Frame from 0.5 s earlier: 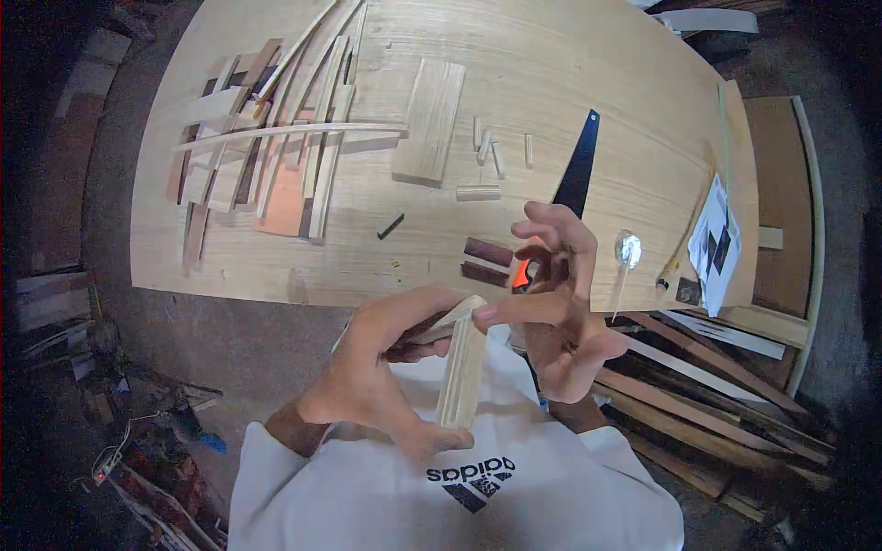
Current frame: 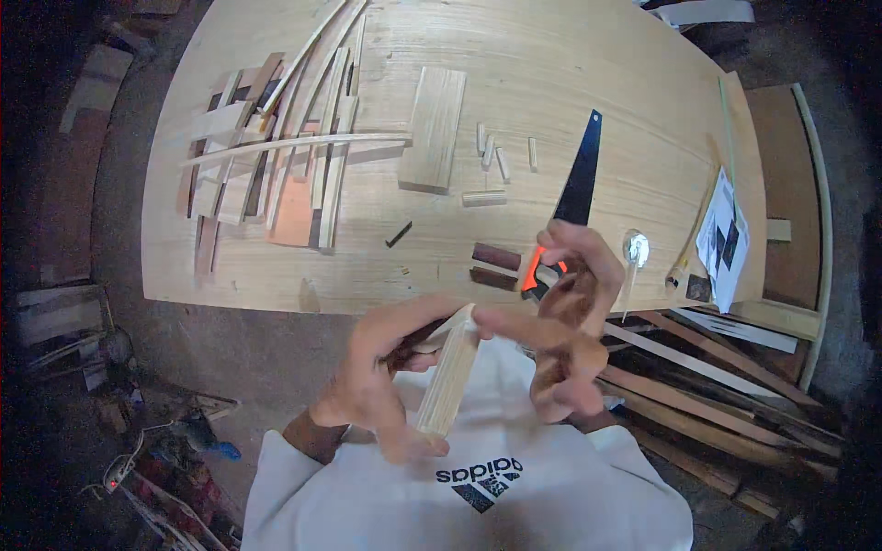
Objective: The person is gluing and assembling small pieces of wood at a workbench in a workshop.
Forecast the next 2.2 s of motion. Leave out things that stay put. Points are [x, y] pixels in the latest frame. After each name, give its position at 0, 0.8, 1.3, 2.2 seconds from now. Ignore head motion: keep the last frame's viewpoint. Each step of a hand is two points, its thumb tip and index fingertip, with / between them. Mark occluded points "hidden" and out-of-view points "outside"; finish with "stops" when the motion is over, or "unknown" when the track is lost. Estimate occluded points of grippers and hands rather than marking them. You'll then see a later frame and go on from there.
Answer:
small pale wooden assembly: [448, 366] [438, 363] [422, 360] [405, 282]
left hand: [439, 456]/[468, 316] [446, 415]/[456, 316] [457, 339]/[451, 313] [316, 300]/[454, 259]
right hand: [608, 425]/[477, 323] [565, 420]/[473, 316] [536, 410]/[465, 308] [470, 389]/[466, 292]

